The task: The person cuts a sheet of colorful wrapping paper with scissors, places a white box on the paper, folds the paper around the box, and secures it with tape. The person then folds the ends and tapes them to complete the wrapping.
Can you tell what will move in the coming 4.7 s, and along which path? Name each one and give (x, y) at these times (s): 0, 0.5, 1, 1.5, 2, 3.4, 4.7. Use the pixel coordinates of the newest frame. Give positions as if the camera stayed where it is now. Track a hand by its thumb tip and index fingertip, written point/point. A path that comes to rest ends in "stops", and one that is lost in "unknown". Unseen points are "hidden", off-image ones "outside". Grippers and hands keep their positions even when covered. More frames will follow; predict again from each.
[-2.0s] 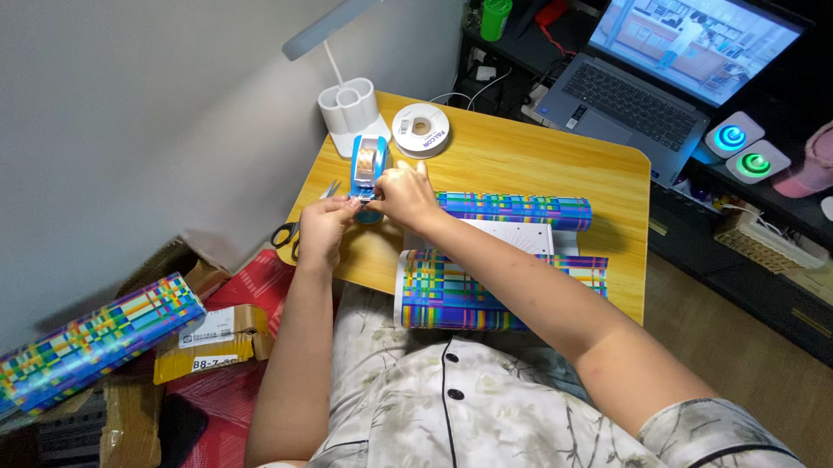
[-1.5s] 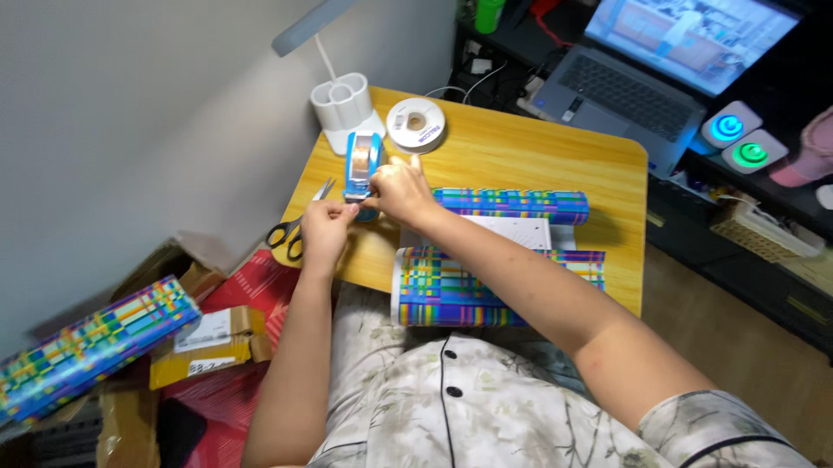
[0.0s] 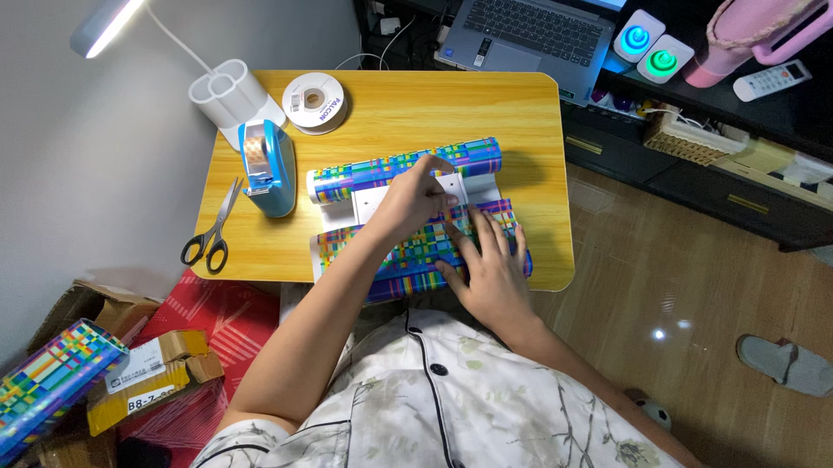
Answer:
left hand: (453, 199)/(447, 170) (464, 212)/(422, 174) (454, 210)/(418, 165) (402, 247)/(399, 216) (314, 209)/(338, 168) (407, 241)/(396, 184) (410, 186)/(392, 179)
right hand: (437, 265)/(449, 221) (437, 266)/(450, 222) (434, 268)/(447, 227) (443, 257)/(440, 228) (398, 284)/(393, 250) (417, 203)/(410, 204) (402, 285)/(395, 239)

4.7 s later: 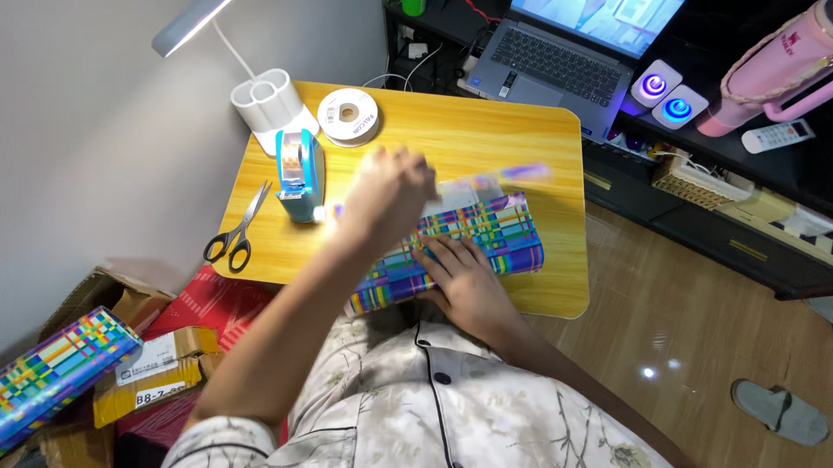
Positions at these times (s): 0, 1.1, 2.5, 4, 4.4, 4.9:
colorful plaid wrapping paper sheet: (439, 243) (438, 228) (435, 224) (421, 232) (406, 203) (407, 211)
white box: (440, 204) hidden hidden (417, 211) (405, 214) (405, 208)
left hand: (436, 200)/(420, 192) (428, 272)/(428, 256) (420, 266)/(419, 256) (367, 155)/(367, 146) (331, 83)/(329, 76) (347, 85)/(345, 82)
right hand: (420, 295)/(417, 249) (434, 279)/(439, 252) (431, 285)/(440, 260) (402, 216)/(404, 191) (382, 192)/(403, 197) (387, 195)/(396, 186)

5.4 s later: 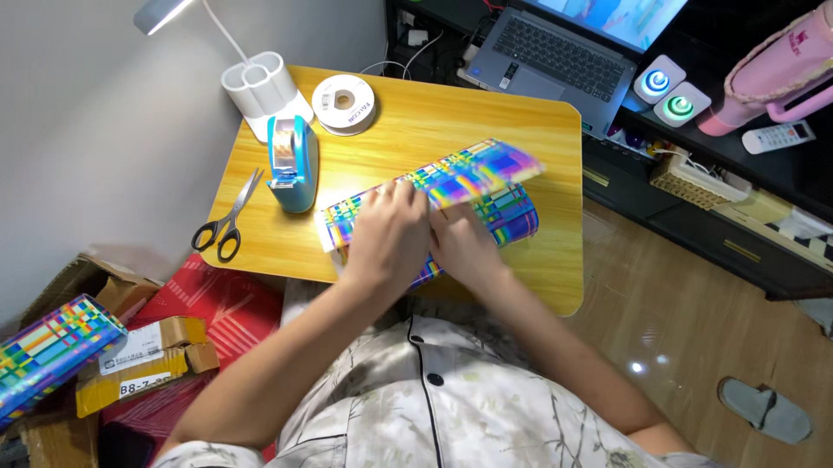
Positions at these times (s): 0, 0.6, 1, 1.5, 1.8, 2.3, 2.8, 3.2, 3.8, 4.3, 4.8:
colorful plaid wrapping paper sheet: (432, 208) (426, 217) (427, 216) (415, 211) (415, 209) (429, 211) (427, 210) (426, 205) (428, 204) (433, 211) (436, 216)
left hand: (416, 219)/(415, 205) (436, 265)/(429, 252) (436, 272)/(429, 258) (414, 271)/(419, 245) (408, 269)/(415, 230) (410, 264)/(403, 223) (402, 264)/(406, 226) (384, 276)/(368, 257) (342, 263)/(341, 261) (413, 265)/(380, 218) (412, 269)/(398, 235)
right hand: (425, 226)/(426, 211) (446, 274)/(458, 235) (444, 272)/(454, 238) (441, 260)/(448, 228) (451, 257)/(442, 222) (458, 253)/(439, 224) (454, 254)/(439, 223) (447, 253)/(439, 221) (442, 252)/(439, 215) (443, 263)/(445, 227) (450, 253)/(456, 225)

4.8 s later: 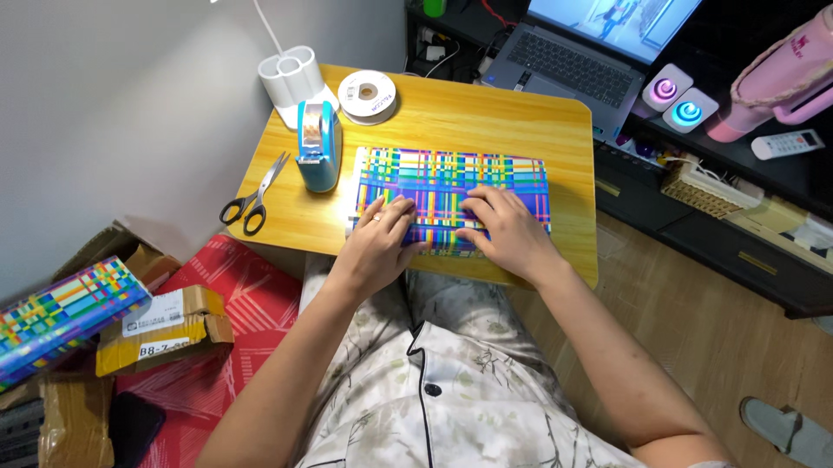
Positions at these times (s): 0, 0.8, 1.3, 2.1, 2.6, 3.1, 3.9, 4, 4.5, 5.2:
colorful plaid wrapping paper sheet: (449, 198) (445, 210) (448, 212) (454, 209) (452, 211) (451, 216) (453, 212) (453, 212) (452, 210) (465, 213)
left hand: (424, 248)/(412, 215) (416, 220)/(419, 217) (417, 200)/(416, 189) (427, 169)/(429, 151) (427, 187)/(444, 160) (425, 184)/(435, 164) (414, 187)/(423, 146) (415, 188)/(423, 144) (414, 191)/(405, 140) (372, 181)/(350, 162)
right hand: (461, 234)/(468, 208) (458, 234)/(466, 210) (466, 202)/(474, 192) (435, 249)/(441, 227) (452, 242)/(441, 219) (491, 190)/(484, 171) (484, 192)/(487, 169) (484, 192)/(487, 166) (481, 178)/(448, 157) (441, 224)/(433, 194)

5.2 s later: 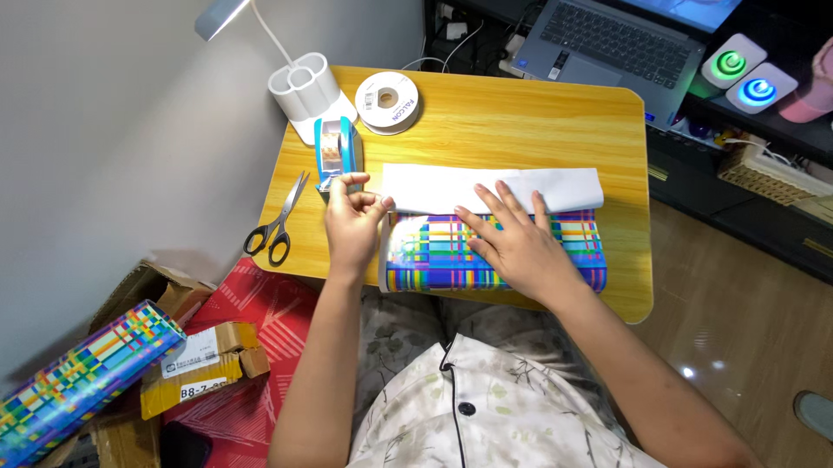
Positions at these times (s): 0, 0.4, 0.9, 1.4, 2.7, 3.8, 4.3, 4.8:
colorful plaid wrapping paper sheet: (493, 230) (493, 228) (485, 226) (480, 228) (472, 233) (489, 231) stops
left hand: (391, 199)/(367, 180) (396, 212)/(380, 177) (471, 236)/(449, 202) (475, 238)/(462, 201) (481, 250)/(474, 207) (378, 215)/(360, 202) (419, 213)/(382, 184) (381, 220)/(352, 186)
right hand: (468, 245)/(457, 211) (473, 245)/(462, 210) (475, 245)/(461, 212) (475, 243)/(471, 198) (582, 194)/(594, 191) (470, 248)/(469, 213) stops

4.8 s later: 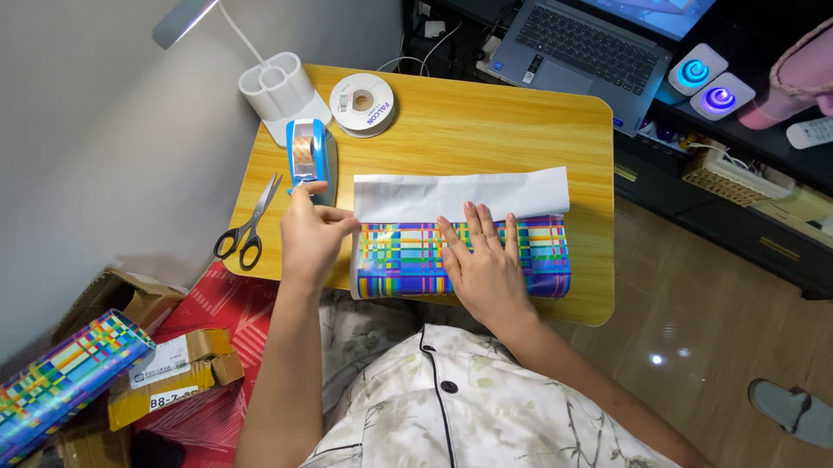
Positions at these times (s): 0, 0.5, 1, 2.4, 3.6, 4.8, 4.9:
left hand: (355, 222)/(324, 188) (460, 245)/(452, 207) (460, 246)/(452, 204) (436, 238)/(429, 197) (439, 221)/(443, 209) (452, 183)/(445, 170) (448, 187)/(447, 171)
right hand: (443, 252)/(440, 218) (461, 246)/(473, 210) (505, 209)/(567, 178) (460, 228)/(478, 186) (432, 306)/(443, 251) (432, 240)/(446, 206) (434, 238)/(445, 205)

